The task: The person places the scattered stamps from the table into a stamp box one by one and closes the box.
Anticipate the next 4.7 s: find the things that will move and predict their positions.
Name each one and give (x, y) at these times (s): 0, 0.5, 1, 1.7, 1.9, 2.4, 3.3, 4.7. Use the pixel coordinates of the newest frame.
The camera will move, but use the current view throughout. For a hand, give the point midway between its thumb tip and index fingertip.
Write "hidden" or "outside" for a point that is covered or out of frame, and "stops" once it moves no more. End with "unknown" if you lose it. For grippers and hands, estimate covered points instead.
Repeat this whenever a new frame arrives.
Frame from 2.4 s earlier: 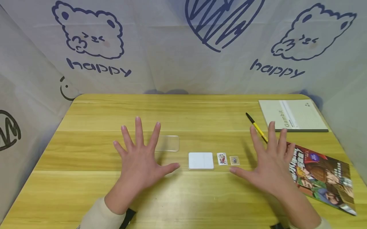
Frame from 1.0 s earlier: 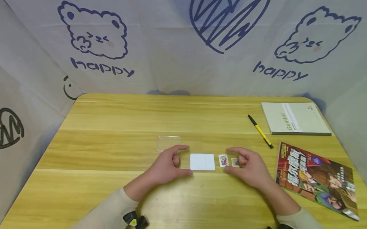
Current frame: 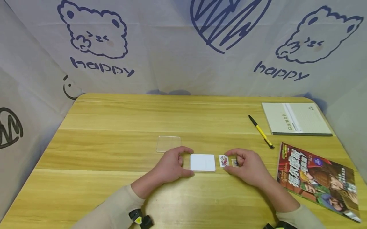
white stamp with red picture: (224, 161) (224, 159) (220, 158) (202, 161) (200, 161) stops
right hand: (221, 160) (221, 158) (218, 157) (201, 160) (199, 161) (198, 161) (200, 160) (232, 159)

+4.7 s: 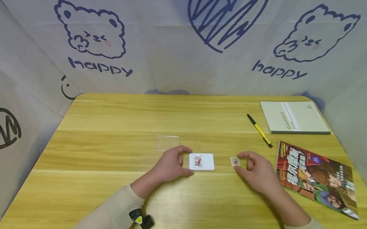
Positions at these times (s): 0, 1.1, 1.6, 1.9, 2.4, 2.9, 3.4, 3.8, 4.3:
small tan stamp: (235, 162) (234, 163) (231, 162) (231, 164) (230, 166) (231, 168) (231, 168) (224, 165) (212, 161)
right hand: (231, 158) (231, 160) (228, 160) (227, 163) (227, 164) (228, 165) (228, 167) (222, 164) (211, 160)

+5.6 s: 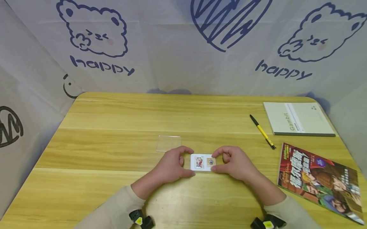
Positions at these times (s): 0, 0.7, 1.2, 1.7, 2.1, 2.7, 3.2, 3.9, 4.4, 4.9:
clear plastic box lid: (169, 143) (169, 143) (169, 143) (169, 143) (169, 143) (169, 144) (170, 145) (190, 151) (203, 157) (203, 162)

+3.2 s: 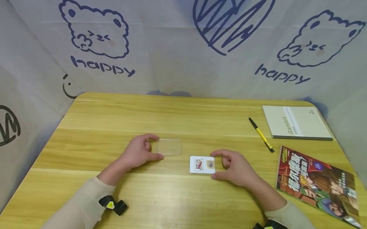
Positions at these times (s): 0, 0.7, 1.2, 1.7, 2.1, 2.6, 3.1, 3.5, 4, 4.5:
clear plastic box lid: (170, 147) (190, 152) (202, 159) (203, 164) (203, 164) (202, 165) (203, 165) (203, 165) (203, 164) hidden
left hand: (162, 146) (181, 152) (192, 158) (193, 161) stops

